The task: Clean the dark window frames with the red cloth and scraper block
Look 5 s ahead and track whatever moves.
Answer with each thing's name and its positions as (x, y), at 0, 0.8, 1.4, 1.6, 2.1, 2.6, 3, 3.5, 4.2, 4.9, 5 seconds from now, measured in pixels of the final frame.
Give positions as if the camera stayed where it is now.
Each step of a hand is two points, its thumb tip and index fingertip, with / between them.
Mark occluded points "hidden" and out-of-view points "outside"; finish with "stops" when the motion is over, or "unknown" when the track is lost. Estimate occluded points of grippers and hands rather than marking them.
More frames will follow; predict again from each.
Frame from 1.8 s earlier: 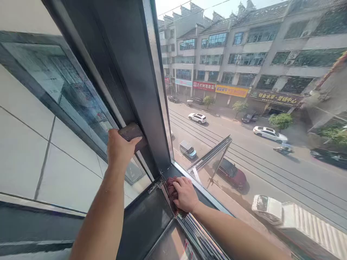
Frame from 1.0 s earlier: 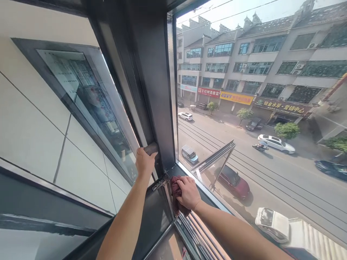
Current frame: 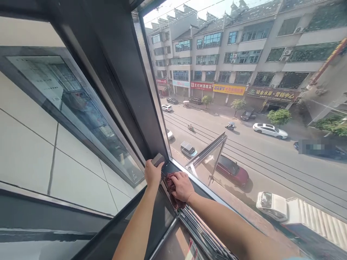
gray scraper block: (157, 160) (156, 168) (162, 161) (159, 163) (159, 162) (153, 168) (152, 168) (160, 161) (160, 161) (157, 163) (150, 169)
left hand: (161, 163)/(151, 162) (161, 167)/(152, 164) (163, 165)/(154, 162) (162, 166)/(154, 162) (162, 167)/(152, 163) (160, 168)/(148, 164) (159, 168)/(147, 165) (162, 165)/(152, 162) (167, 162)/(152, 165) (162, 166)/(148, 168) (159, 169)/(144, 171)

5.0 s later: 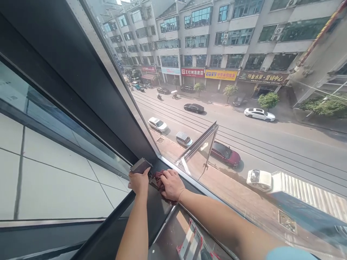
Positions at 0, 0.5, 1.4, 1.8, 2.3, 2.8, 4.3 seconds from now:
gray scraper block: (140, 167) (142, 165) (151, 156) (151, 157) (145, 157) (141, 149) (150, 149)
dark red cloth: (161, 183) (163, 186) (164, 186) (163, 187) (162, 186) (162, 185) (167, 191)
left hand: (149, 166)/(133, 170) (150, 164)/(137, 168) (154, 161)/(140, 164) (154, 161)/(143, 164) (152, 157)/(140, 161) (148, 146)/(133, 150) (156, 153)/(147, 154)

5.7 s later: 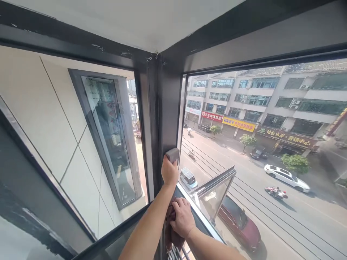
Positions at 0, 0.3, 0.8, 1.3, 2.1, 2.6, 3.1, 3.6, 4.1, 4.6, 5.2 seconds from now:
gray scraper block: (172, 155) (171, 170) (174, 157) (174, 158) (169, 172) (175, 187) (172, 183) (169, 179) (166, 181) (161, 183) (160, 185)
left hand: (174, 162)/(165, 157) (174, 173)/(166, 169) (176, 164)/(171, 161) (176, 162)/(170, 162) (174, 172)/(166, 173) (177, 189)/(172, 184) unknown
right hand: (173, 219)/(171, 207) (172, 220)/(172, 207) (174, 219)/(172, 207) (173, 220)/(172, 207) (171, 221)/(171, 207) (170, 222)/(170, 209) (170, 224)/(170, 209) (170, 224)/(171, 211) (166, 225)/(169, 213) stops

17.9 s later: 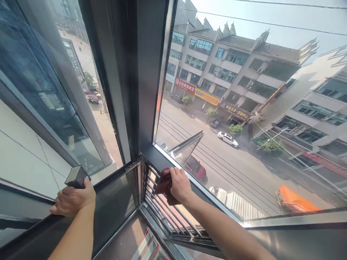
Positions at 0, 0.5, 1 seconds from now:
dark red cloth: (167, 185) (179, 171) (200, 213)
right hand: (171, 181)/(170, 170) (178, 171)/(174, 165) (205, 216)/(203, 198)

